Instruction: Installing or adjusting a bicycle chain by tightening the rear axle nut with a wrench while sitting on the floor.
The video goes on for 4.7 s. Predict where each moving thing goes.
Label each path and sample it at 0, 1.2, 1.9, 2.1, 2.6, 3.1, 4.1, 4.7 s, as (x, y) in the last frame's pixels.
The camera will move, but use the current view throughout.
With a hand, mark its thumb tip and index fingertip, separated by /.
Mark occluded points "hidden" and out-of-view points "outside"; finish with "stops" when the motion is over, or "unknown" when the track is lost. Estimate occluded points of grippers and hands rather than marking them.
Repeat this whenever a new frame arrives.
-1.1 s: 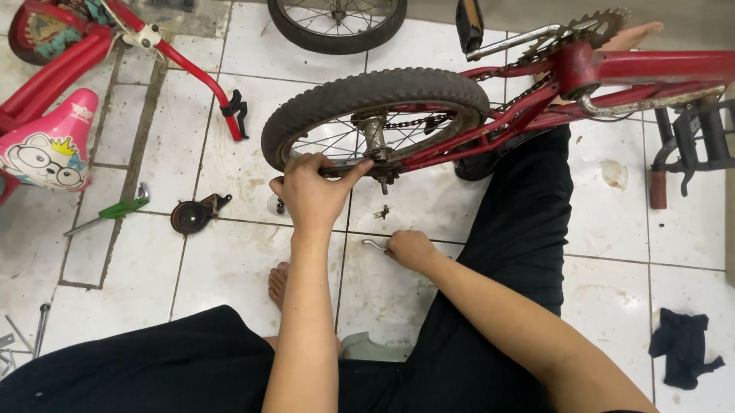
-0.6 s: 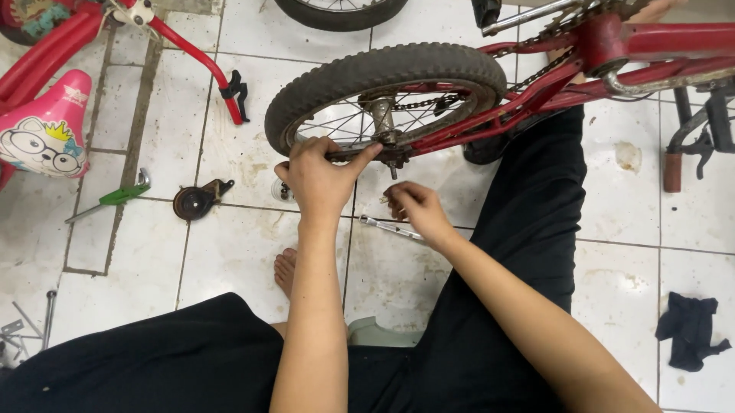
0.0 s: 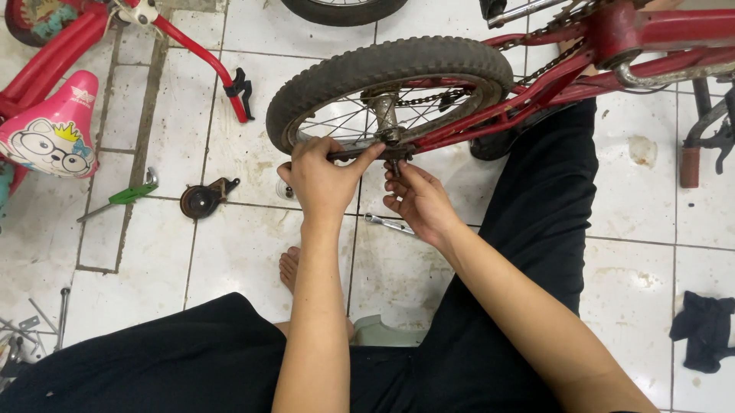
right hand: (401, 161)/(388, 164) (419, 198)/(395, 167) (417, 204)/(400, 166) (422, 203)/(406, 164) (417, 208)/(403, 165) (422, 206)/(406, 168) (417, 207)/(401, 182) (416, 205)/(406, 184)

